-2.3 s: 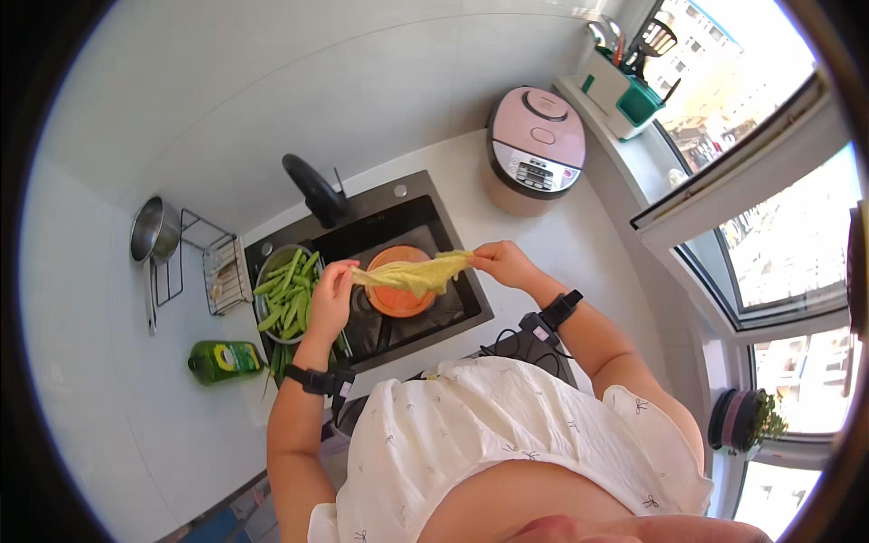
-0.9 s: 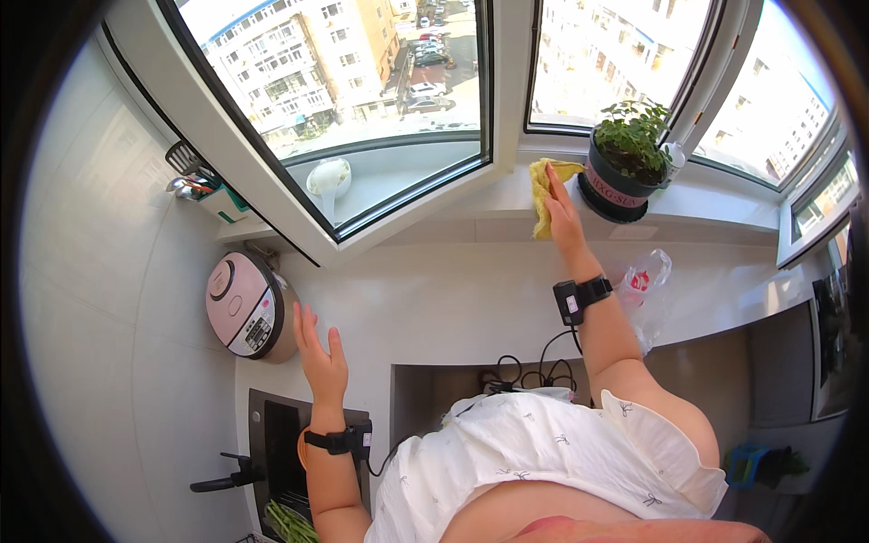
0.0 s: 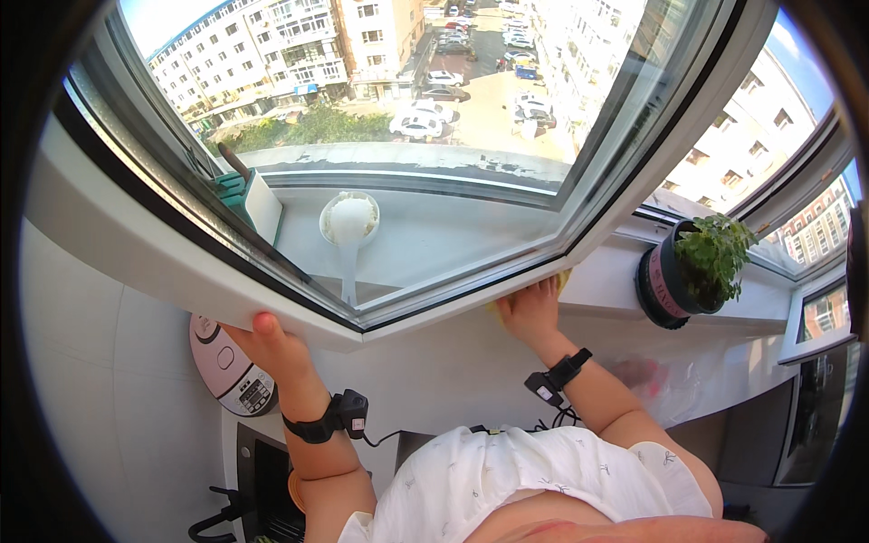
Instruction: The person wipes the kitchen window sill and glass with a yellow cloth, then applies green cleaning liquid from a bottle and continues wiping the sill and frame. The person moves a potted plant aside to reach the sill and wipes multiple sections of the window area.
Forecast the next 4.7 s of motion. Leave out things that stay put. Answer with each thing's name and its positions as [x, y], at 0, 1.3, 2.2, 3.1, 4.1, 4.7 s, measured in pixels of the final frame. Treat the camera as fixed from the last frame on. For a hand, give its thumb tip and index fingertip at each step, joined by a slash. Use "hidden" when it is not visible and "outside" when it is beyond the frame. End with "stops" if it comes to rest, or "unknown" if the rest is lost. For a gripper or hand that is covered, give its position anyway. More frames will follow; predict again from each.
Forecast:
yellow cloth: [554, 282] [586, 293] [608, 285] [611, 295] [484, 310] [586, 288]
left hand: [252, 322]/[221, 273] [260, 291]/[211, 251] [267, 276]/[205, 251] [268, 291]/[208, 256] [274, 304]/[209, 258] [271, 323]/[211, 266]
right hand: [508, 290]/[525, 262] [581, 310]/[599, 278] [592, 307]/[605, 276] [611, 307]/[611, 278] [508, 305]/[493, 286] [565, 312]/[571, 287]

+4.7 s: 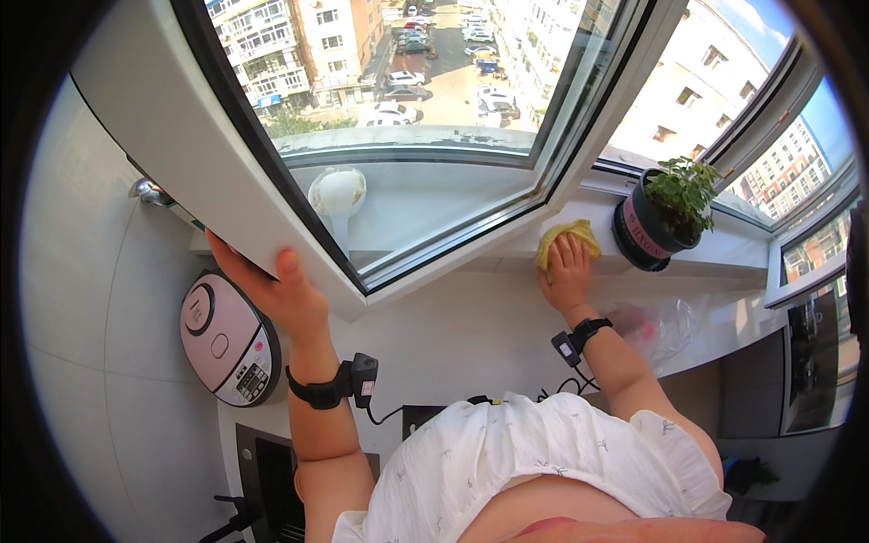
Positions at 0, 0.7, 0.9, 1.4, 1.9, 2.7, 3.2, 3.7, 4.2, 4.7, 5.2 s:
yellow cloth: [566, 242] [401, 239] [464, 247] [596, 266] [588, 213] [549, 248] [660, 32] [589, 157] [662, 23] [553, 223] [461, 275]
right hand: [549, 267]/[552, 241] [395, 265]/[391, 248] [463, 262]/[453, 250] [611, 268]/[609, 254] [614, 217]/[618, 203] [556, 249]/[557, 234] [674, 31]/[673, 17] [580, 153]/[599, 129] outside [557, 214]/[554, 200] [477, 253]/[455, 241]

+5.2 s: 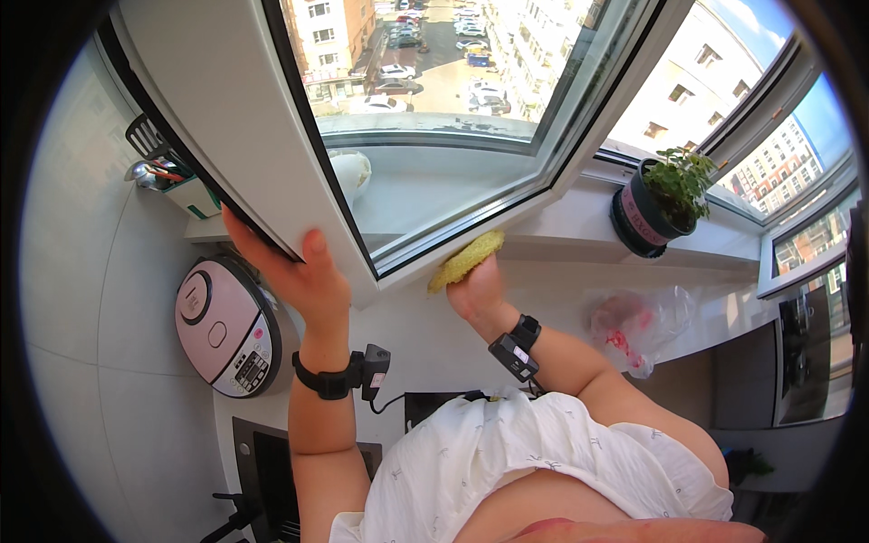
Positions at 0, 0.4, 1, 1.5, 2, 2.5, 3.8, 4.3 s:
yellow cloth: [466, 259] [447, 274] [516, 220] [502, 226] [623, 116] [524, 206] [484, 239] [457, 300]
left hand: [312, 230]/[223, 204] [305, 218]/[226, 191] [293, 218]/[221, 194] [274, 222]/[216, 197] [289, 216]/[220, 194] [297, 225]/[220, 205] [294, 222]/[221, 196] [299, 233]/[220, 197]
right hand: [481, 237]/[459, 225] [468, 242]/[439, 235] [516, 219]/[505, 208] [502, 225]/[500, 220] [592, 150]/[591, 132] [508, 229]/[502, 210] [504, 235]/[487, 230] [478, 293]/[477, 282]

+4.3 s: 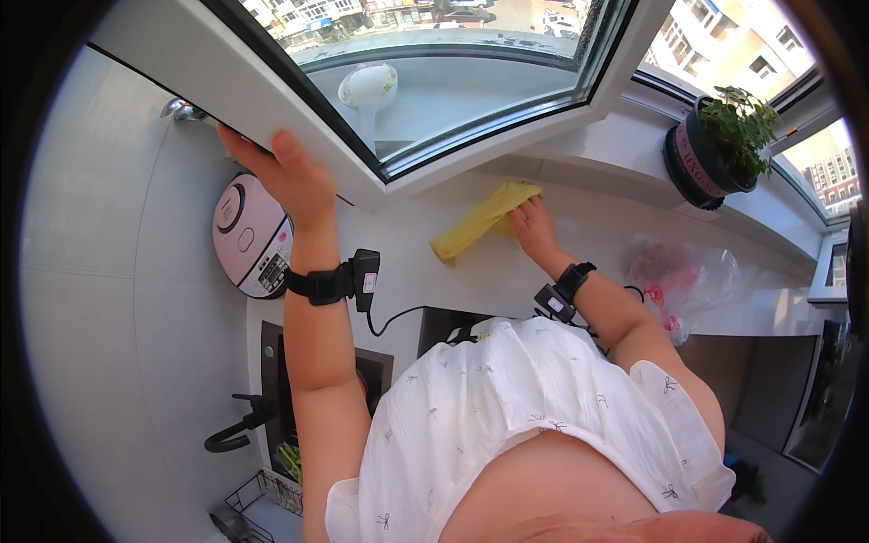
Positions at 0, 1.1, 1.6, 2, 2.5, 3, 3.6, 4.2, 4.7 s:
yellow cloth: [489, 217] [494, 228] [599, 290] [573, 292] [726, 297] [740, 302] [672, 275] [765, 283] [794, 222]
left hand: [279, 135]/[226, 115] [249, 137]/[221, 118] [257, 128]/[204, 131] [622, 219]/[644, 207] [726, 284]/[739, 278] [722, 308]/[728, 304] [681, 245]/[684, 230] [729, 279]/[734, 258] [721, 186]/[727, 178]
right hand: [511, 212]/[512, 201] [493, 258]/[490, 241] [593, 314]/[594, 293] [580, 316]/[579, 296] [711, 300]/[718, 290] [732, 312]/[736, 300] [669, 293]/[660, 279] [762, 280]/[764, 273] [790, 204]/[793, 206]

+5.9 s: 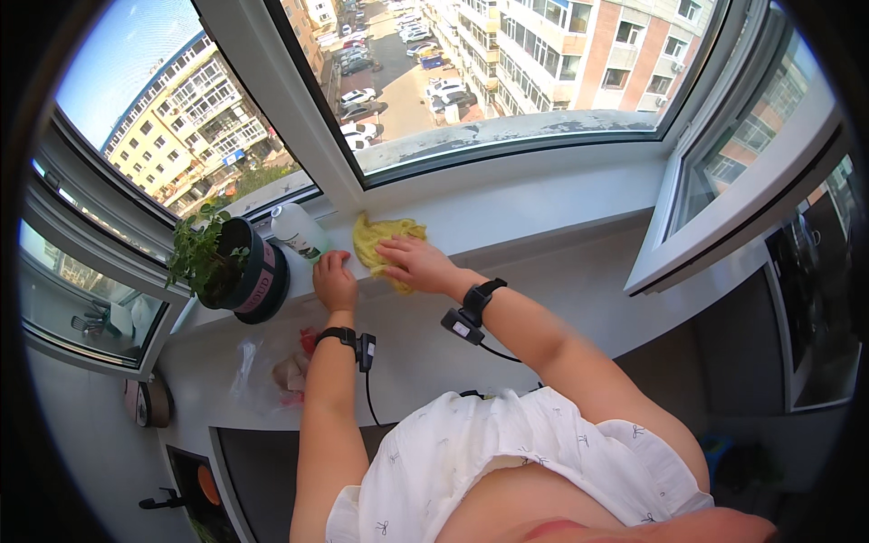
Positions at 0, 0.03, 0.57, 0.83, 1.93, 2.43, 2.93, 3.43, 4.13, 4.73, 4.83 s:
yellow cloth: [384, 247] [392, 252] [523, 209] [493, 232] [351, 260] [499, 211] [334, 223] outside hidden outside outside
left hand: [342, 266]/[345, 254] [343, 265]/[345, 253] [546, 245]/[547, 222] [469, 256]/[477, 225] [369, 281]/[348, 252] [524, 230]/[522, 208] [292, 201]/[297, 194] unknown
right hand: [392, 269]/[382, 246] [400, 261]/[389, 238] [565, 196]/[571, 184] [567, 195]/[572, 184] [566, 194]/[572, 182] [565, 195]/[572, 182] [566, 195]/[572, 183] [565, 198]/[572, 186] [557, 150]/[566, 127] outside outside

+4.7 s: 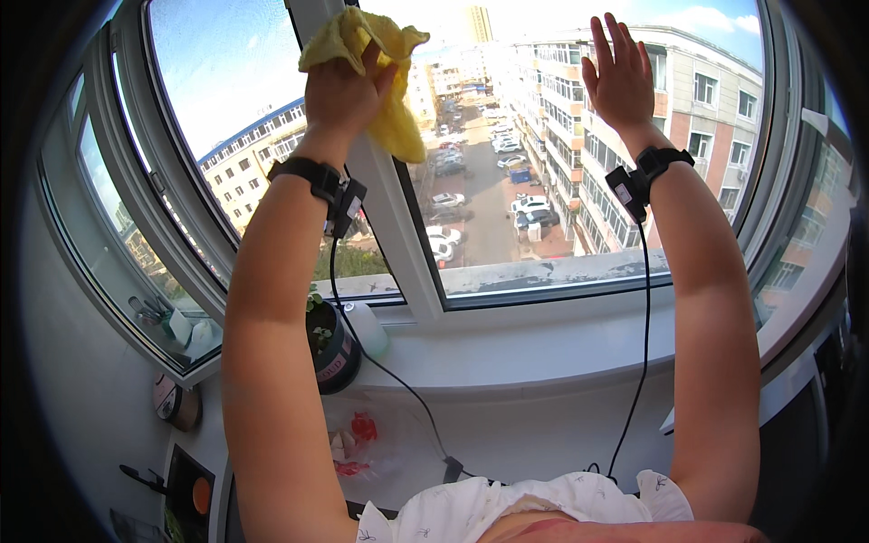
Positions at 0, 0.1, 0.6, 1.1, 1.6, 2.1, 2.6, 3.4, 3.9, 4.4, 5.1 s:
yellow cloth: [369, 68] [367, 49] [405, 233] [359, 150] [357, 170] [302, 187] [373, 256] [444, 325] [550, 328] [589, 353] [805, 392]
left hand: [391, 76]/[377, 49] [377, 21]/outside [426, 232]/[408, 203] [376, 136]/[344, 129] [346, 145]/[322, 139] [307, 184]/[304, 178] [358, 247]/[354, 240] [449, 343]/[455, 333] [550, 341]/[557, 338] [590, 340]/[608, 329] [790, 432]/[799, 418]

